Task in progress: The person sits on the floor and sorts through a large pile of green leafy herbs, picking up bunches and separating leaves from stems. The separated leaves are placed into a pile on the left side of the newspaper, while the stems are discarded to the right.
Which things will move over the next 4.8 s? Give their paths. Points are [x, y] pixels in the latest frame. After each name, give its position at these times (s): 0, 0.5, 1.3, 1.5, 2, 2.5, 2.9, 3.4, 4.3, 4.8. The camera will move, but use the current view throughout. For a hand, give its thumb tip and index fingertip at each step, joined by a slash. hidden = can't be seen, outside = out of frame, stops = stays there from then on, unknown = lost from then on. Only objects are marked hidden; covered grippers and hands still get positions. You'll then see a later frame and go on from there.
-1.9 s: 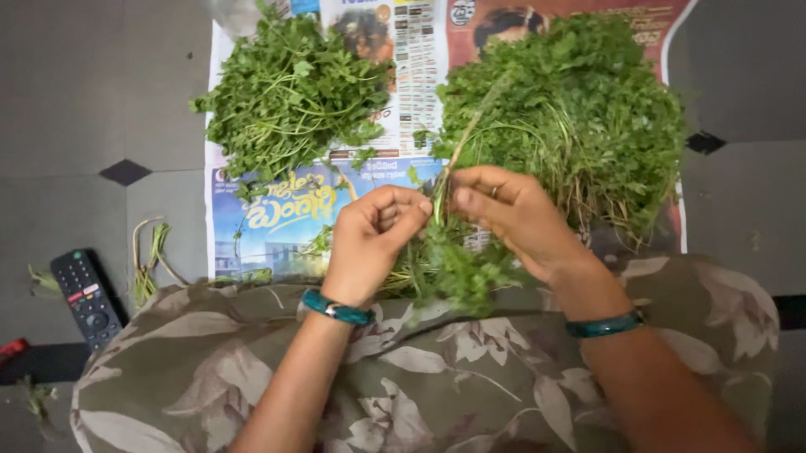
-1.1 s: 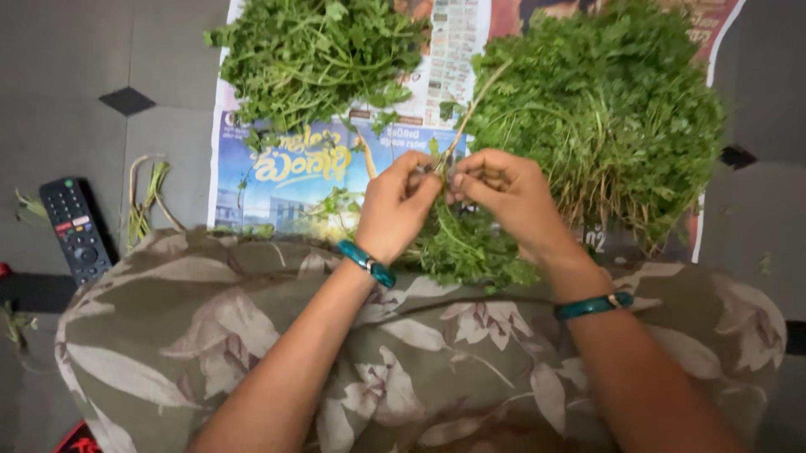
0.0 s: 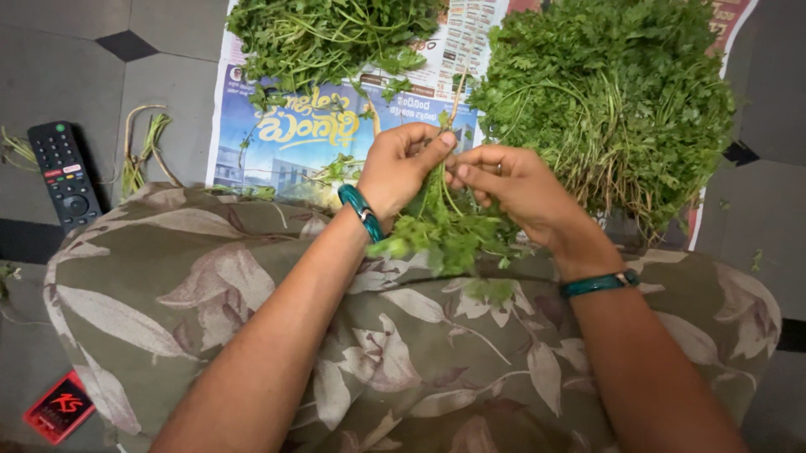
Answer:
leafy coriander sprig with long root: [446, 204] [450, 204] [450, 212] [448, 205] [458, 204] [467, 212] [464, 207] [466, 214] [489, 206] [474, 220]
left hand: [450, 138]/[452, 149] [453, 139]/[453, 141] [461, 150]/[454, 151] [454, 140]/[445, 137] [456, 144]/[443, 147] [465, 154]/[451, 155] [458, 140]/[449, 139] [446, 145]/[432, 150] [430, 130]/[420, 126] [450, 140]/[437, 138]
right hand: [465, 170]/[453, 171] [478, 165]/[466, 164] [478, 177]/[471, 181] [476, 164]/[464, 166] [461, 167]/[462, 177] [476, 174]/[468, 177] [502, 151]/[485, 150] [448, 186]/[445, 183] [544, 126]/[530, 133] [455, 174]/[449, 186]

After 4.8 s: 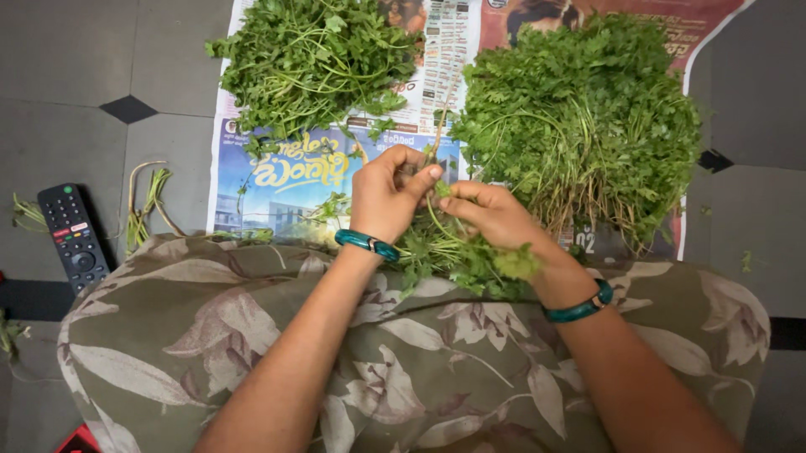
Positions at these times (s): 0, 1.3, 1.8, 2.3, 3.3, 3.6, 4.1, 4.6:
leafy coriander sprig with long root: [466, 244] [473, 240] [463, 238] [462, 241] [512, 257] [634, 222] [421, 48] [315, 36]
left hand: [436, 171]/[424, 169] [427, 157]/[416, 173] [437, 167]/[428, 169] [443, 168]/[433, 171] [392, 135]/[388, 148] [405, 183]/[383, 177] [407, 232]/[408, 235] [428, 239]/[426, 243]
right hand: [444, 202]/[440, 214] [461, 198]/[449, 200] [450, 194]/[434, 198] [455, 191]/[441, 191] [487, 178]/[479, 193] [649, 118]/[645, 132] outside outside

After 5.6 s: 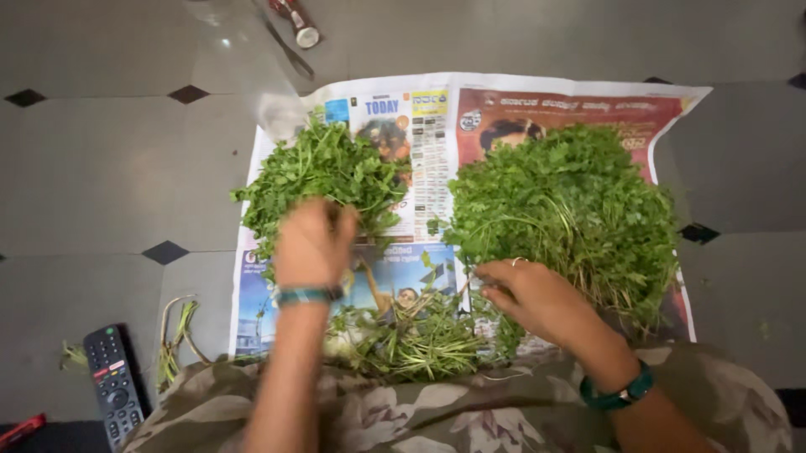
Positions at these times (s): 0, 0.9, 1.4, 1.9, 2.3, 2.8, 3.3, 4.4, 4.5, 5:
small pale-stemmed coriander sprig: hidden hidden hidden [467, 298] [447, 278] [405, 265] [378, 263] [421, 308] hidden hidden
left hand: [348, 213]/[334, 222] [270, 185]/[267, 186] [361, 276]/[329, 248] [444, 303]/[441, 299] [433, 274]/[432, 264] [413, 266]/[427, 287] [397, 276]/[403, 285] [415, 316]/[418, 317] [420, 313]/[422, 316] [458, 282]/[456, 283]
right hand: [486, 291]/[479, 273] [485, 303]/[478, 278] [451, 315]/[445, 311] [496, 270]/[486, 263] [498, 249]/[487, 229] [464, 285]/[446, 248] [498, 241]/[488, 233] [478, 271]/[478, 255] [480, 264]/[481, 258] [490, 268]/[482, 258]

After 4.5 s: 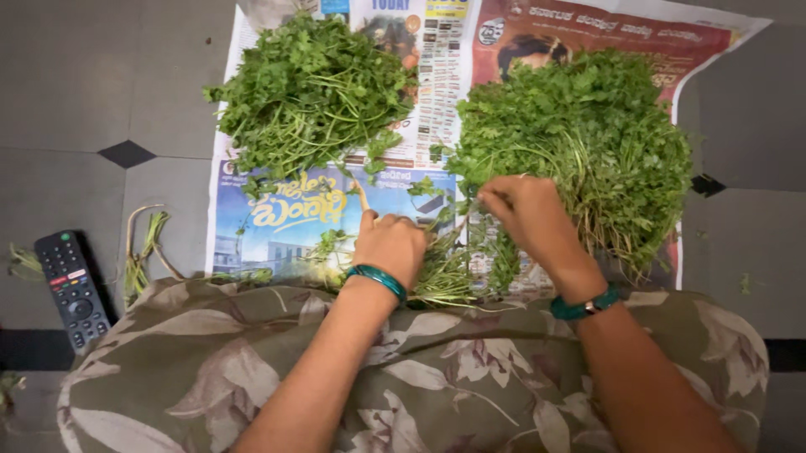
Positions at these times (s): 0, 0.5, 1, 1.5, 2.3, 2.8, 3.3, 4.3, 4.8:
thin leafy coriander sprig: [504, 264] [504, 264] [504, 264] [501, 268] [525, 229] [537, 216] [495, 234] [474, 242] [524, 211]
left hand: [411, 245]/[413, 249] [458, 214]/[455, 215] [271, 78]/[265, 80] [324, 112]/[268, 43] [478, 264]/[467, 238] [402, 192]/[410, 193] [445, 226]/[446, 211] [445, 242]/[448, 237] [434, 275]/[440, 275]
right hand: [481, 197]/[482, 192] [494, 201]/[487, 190] [485, 198]/[481, 183] [492, 251]/[503, 246] [538, 228]/[531, 225] [544, 199]/[540, 199] [509, 216]/[509, 207] [462, 246]/[457, 229] [496, 178]/[488, 180]

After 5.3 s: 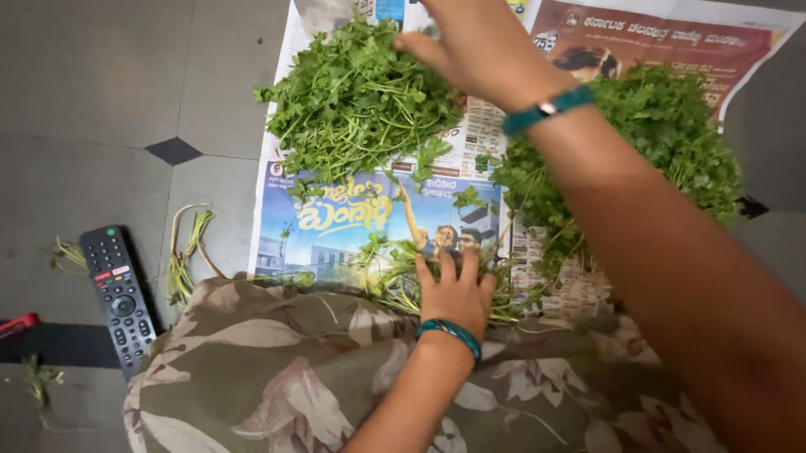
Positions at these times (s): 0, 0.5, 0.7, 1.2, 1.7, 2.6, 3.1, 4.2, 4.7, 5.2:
small heap of coriander stems: [435, 287] [411, 292] [408, 289] [402, 294] [419, 294] stops
tiny coriander leaf sprig: hidden [511, 283] [511, 283] [517, 273] [546, 236] hidden hidden hidden hidden hidden
long green-stemmed coriander sprig: hidden hidden hidden hidden hidden [615, 161] [620, 154] [635, 154] outside [488, 251]
left hand: [482, 294]/[484, 269] [434, 282]/[433, 287] [425, 277]/[425, 276] [474, 289]/[476, 283] [517, 268]/[517, 241] [295, 108]/[290, 61] [336, 149]/[325, 118] [596, 213]/[621, 181] [592, 222]/[605, 179] [471, 300]/[481, 267]

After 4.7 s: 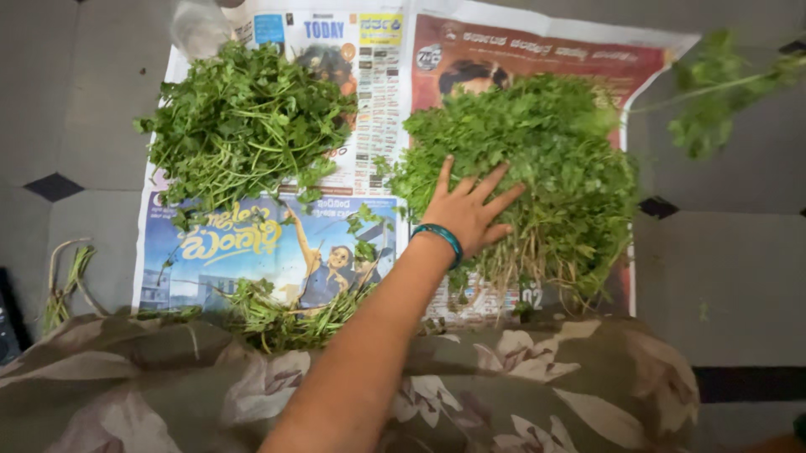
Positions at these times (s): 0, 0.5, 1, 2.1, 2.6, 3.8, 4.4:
long green-stemmed coriander sprig: [718, 88] [348, 273] [382, 258] [370, 287] [377, 292] [446, 290] [432, 308]
left hand: [509, 231]/[520, 187] [352, 323]/[368, 288] [350, 282]/[357, 276] [371, 293]/[365, 287] [368, 304]/[373, 308] [374, 256]/[352, 252] [377, 278]/[369, 274]
right hand: [716, 195]/[723, 179] [395, 331]/[398, 322] [384, 308]/[379, 291] [379, 303]/[378, 292] [388, 297]/[389, 302] [485, 226]/[468, 219] [400, 269]/[394, 238]

